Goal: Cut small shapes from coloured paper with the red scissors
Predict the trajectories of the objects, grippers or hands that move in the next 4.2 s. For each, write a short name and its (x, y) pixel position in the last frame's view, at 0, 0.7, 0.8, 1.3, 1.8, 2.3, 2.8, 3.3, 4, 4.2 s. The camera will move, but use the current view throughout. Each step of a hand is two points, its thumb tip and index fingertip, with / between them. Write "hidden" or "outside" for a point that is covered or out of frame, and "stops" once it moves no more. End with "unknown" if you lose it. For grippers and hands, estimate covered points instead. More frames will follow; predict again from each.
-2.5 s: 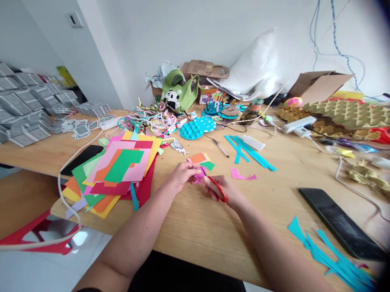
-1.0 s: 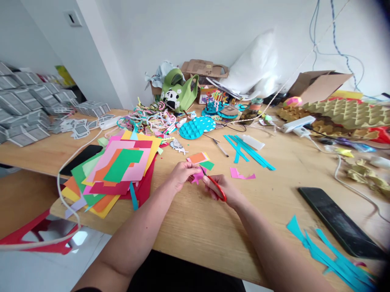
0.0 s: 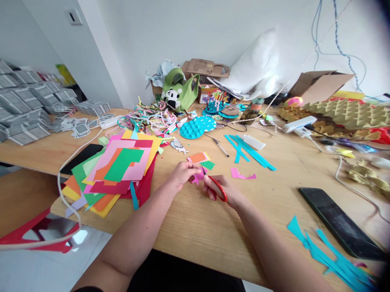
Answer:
small pink paper piece: (199, 175) (199, 175) (199, 175) (199, 175) (200, 168) (197, 161) (195, 163) stops
left hand: (203, 171)/(203, 172) (203, 172)/(204, 172) (203, 172)/(203, 173) (203, 172)/(204, 172) (205, 173)/(204, 171) (198, 162)/(195, 163) (203, 167)/(203, 168) (202, 168)/(202, 168) (198, 164)/(198, 166) (199, 165)/(200, 166)

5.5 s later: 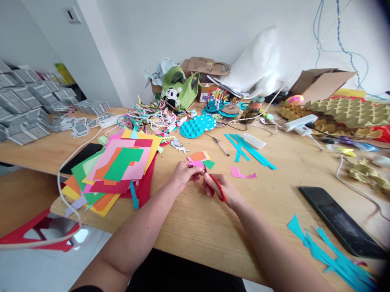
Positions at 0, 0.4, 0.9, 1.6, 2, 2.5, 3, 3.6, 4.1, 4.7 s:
small pink paper piece: (196, 164) (196, 164) (196, 164) (196, 164) (196, 164) (196, 164) (196, 164) (199, 163) (199, 162) (191, 157)
left hand: (204, 169)/(203, 169) (204, 169)/(203, 169) (204, 169)/(203, 169) (204, 169)/(203, 170) (204, 169)/(203, 170) (204, 169)/(203, 169) (204, 169)/(203, 170) (204, 168)/(203, 168) (204, 168)/(203, 168) (193, 159)/(191, 161)

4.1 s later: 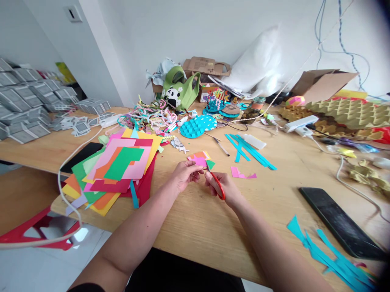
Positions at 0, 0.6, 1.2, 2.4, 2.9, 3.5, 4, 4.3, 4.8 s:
red-handled scissors: (216, 182) (214, 185) (213, 187) (211, 188) (225, 173) (215, 182) (210, 188) stops
small pink paper piece: (199, 162) (192, 157) (196, 163) (200, 165) (205, 165) (194, 165) (196, 166) stops
left hand: (204, 168)/(203, 168) (194, 159)/(192, 161) (197, 165)/(196, 165) (199, 164)/(196, 165) (204, 164)/(200, 166) (197, 161)/(194, 163) (198, 163)/(196, 164) (200, 164)/(197, 166) (201, 165)/(198, 166)
right hand: (203, 171)/(209, 188) (201, 176)/(206, 193) (198, 182)/(205, 196) (196, 185)/(208, 196) (210, 168)/(213, 171) (202, 174)/(206, 187) (195, 184)/(206, 197) stops

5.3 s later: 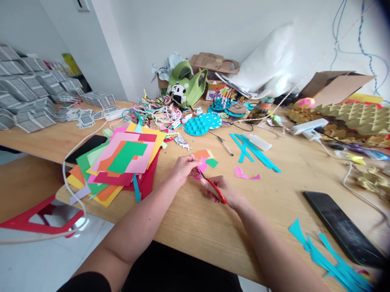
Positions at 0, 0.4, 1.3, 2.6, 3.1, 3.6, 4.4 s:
red-handled scissors: (213, 187) (213, 187) (215, 184) (226, 189) (225, 187) (233, 186) (233, 187)
small pink paper piece: (201, 165) (202, 166) (195, 156) (197, 158) (205, 165) (197, 157) (202, 145)
left hand: (204, 163)/(202, 164) (205, 162)/(201, 163) (196, 154)/(194, 155) (199, 160)/(195, 156) (205, 169)/(203, 162) (197, 159)/(197, 155) (201, 146)/(201, 144)
right hand: (198, 181)/(208, 195) (199, 181)/(209, 195) (201, 179)/(211, 189) (227, 183)/(222, 181) (223, 183)/(221, 183) (232, 181)/(230, 180) (232, 182)/(229, 183)

